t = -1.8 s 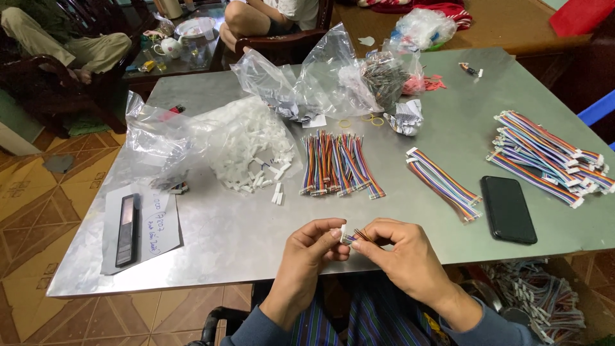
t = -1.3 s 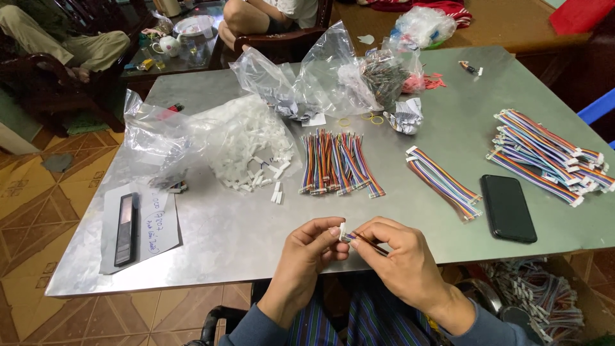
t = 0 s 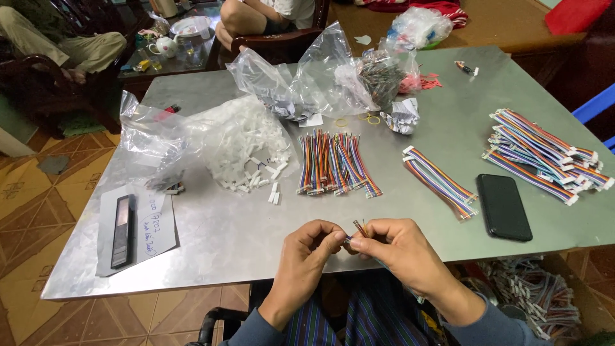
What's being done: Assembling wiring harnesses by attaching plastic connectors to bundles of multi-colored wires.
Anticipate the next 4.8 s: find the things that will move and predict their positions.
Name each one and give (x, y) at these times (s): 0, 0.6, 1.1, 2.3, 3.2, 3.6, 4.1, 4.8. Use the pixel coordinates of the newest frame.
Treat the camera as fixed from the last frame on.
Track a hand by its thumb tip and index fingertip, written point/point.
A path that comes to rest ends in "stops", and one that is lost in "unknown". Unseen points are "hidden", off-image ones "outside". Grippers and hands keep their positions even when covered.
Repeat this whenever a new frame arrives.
multi-colored wire bundle: (361, 234) (368, 231) (360, 233) (365, 233) (358, 238) (356, 237) (358, 235) (375, 245)
white plastic connector: (343, 237) (321, 227) (338, 229) (345, 232) (342, 233) (342, 231) (343, 226) (364, 197)
left hand: (343, 233)/(345, 241) (322, 231)/(326, 224) (335, 228)/(339, 222) (342, 237)/(344, 226) (340, 236)/(342, 227) (341, 236)/(343, 229) (342, 228)/(346, 238) (364, 257)/(358, 239)
right hand: (351, 240)/(361, 255) (355, 236)/(360, 246) (351, 239)/(354, 249) (352, 241)/(366, 254) (348, 241)/(346, 248) (347, 241)/(344, 248) (347, 237)/(345, 247) (365, 214)/(359, 218)

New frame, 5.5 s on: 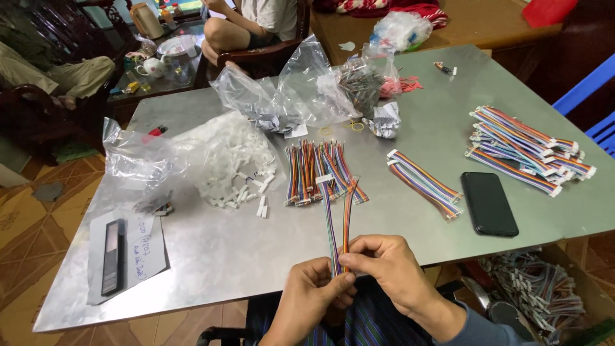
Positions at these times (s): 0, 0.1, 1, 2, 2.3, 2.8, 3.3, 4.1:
multi-colored wire bundle: (339, 240) (341, 241) (368, 278) (355, 297) (363, 303) (358, 285) (370, 279) (372, 294)
white plastic connector: (325, 179) (328, 181) (336, 225) (308, 266) (309, 268) (318, 265) (326, 262) (328, 251)
left hand: (353, 275)/(347, 287) (356, 278)/(348, 291) (356, 276)/(338, 252) (343, 257)/(335, 259) (342, 259)/(335, 264) (333, 249)/(329, 257) (329, 254)/(335, 249) (326, 245)/(330, 242)
right hand: (339, 258)/(346, 267) (340, 254)/(346, 262) (351, 239)/(360, 248) (340, 265)/(351, 277) (337, 268)/(346, 278) (338, 256)/(338, 265) (348, 239)/(346, 245) (340, 251)/(339, 257)

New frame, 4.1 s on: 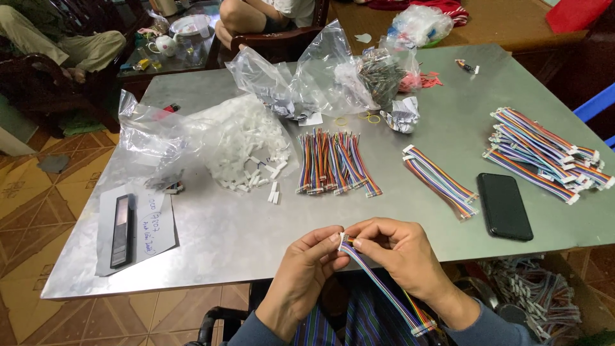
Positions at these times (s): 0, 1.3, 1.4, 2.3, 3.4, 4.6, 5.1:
multi-colored wire bundle: (384, 287) (388, 291) (380, 280) (368, 263) (374, 266) (365, 265) (400, 194)
white plastic connector: (341, 241) (346, 239) (344, 237) (345, 238) (336, 233) (325, 226) (366, 175)
left hand: (339, 235)/(343, 233) (347, 242)/(347, 233) (346, 240)/(346, 232) (346, 242)/(346, 233) (334, 228)/(333, 244) (325, 220)/(320, 239) (324, 217)/(328, 215)
right hand: (355, 242)/(353, 248) (358, 243)/(359, 254) (354, 243)/(353, 251) (351, 241)/(352, 250) (346, 248)/(347, 252) (346, 243)/(354, 256) (388, 193)/(390, 197)

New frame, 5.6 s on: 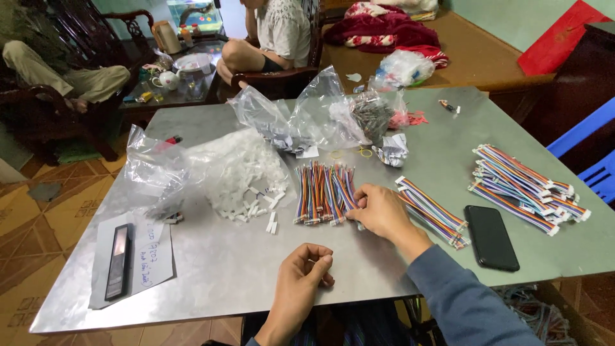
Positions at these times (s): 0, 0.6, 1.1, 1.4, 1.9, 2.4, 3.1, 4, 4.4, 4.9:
white plastic connector: (373, 200) (386, 192) stops
multi-colored wire bundle: (352, 195) (358, 221) (349, 242) (346, 251) (358, 251) (380, 261) (362, 304) (369, 314) (367, 281) (379, 275)
left hand: (330, 256)/(332, 257) (333, 258)/(338, 254) (344, 276)/(343, 287) (340, 273)/(340, 285) (347, 283)/(347, 292) (367, 299)/(363, 307) (344, 274)/(341, 279) (348, 275)/(344, 282) (339, 267)/(332, 277) (288, 238)/(270, 231)
right hand: (349, 212)/(356, 202) (346, 254)/(350, 257) (343, 273)/(348, 280) (344, 271)/(350, 279) (341, 275)/(338, 274) (372, 240)/(380, 244) (340, 286)/(362, 293) (340, 291)/(361, 298) (342, 279)/(347, 287) (352, 259)/(356, 267)

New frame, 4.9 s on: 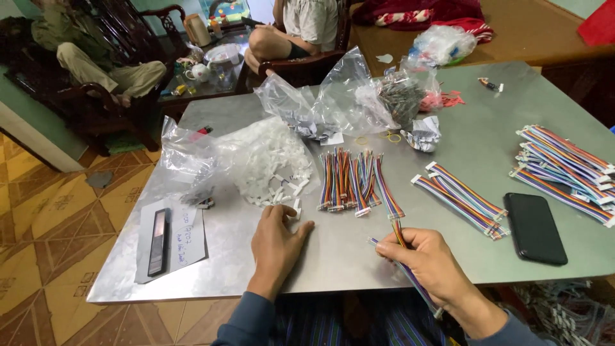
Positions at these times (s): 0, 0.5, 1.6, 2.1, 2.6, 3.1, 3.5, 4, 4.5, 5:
multi-colored wire bundle: (406, 263) (405, 259) (393, 251) (389, 253) (399, 275) (382, 254) (390, 252) (398, 277) (390, 258) (396, 276)
left hand: (312, 223)/(295, 216) (298, 230)/(303, 231) (359, 245)/(363, 235) (360, 247)/(364, 240) (361, 255)/(366, 243) (360, 253)/(365, 242) (360, 253)/(366, 243) (359, 252)/(364, 241) (357, 251)/(364, 241) (354, 248)/(362, 238)
right hand: (377, 246)/(381, 254) (378, 248)/(383, 259) (373, 253)/(370, 261) (373, 256)/(383, 267) (371, 259)/(378, 267) (370, 255)/(379, 269) (369, 261)/(372, 267) stops

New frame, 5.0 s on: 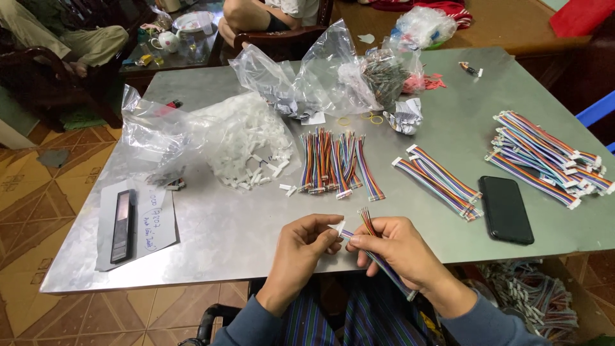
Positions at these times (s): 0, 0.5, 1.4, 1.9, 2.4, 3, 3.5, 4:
multi-colored wire bundle: (378, 258) (377, 260) (376, 264) (383, 270) (381, 270) (367, 241) stops
left hand: (336, 230)/(344, 220) (345, 236)/(348, 219) (344, 237)/(350, 222) (349, 243)/(356, 227) (348, 241)/(353, 228) (338, 228)/(344, 238) (338, 228)/(336, 244) (338, 227)/(336, 244)
right hand: (350, 240)/(350, 246) (348, 240)/(349, 247) (348, 243)/(351, 248) (350, 254)/(362, 252) (349, 254)/(363, 252) (347, 243)/(354, 252) (346, 240)/(351, 250) (346, 237)/(350, 251)

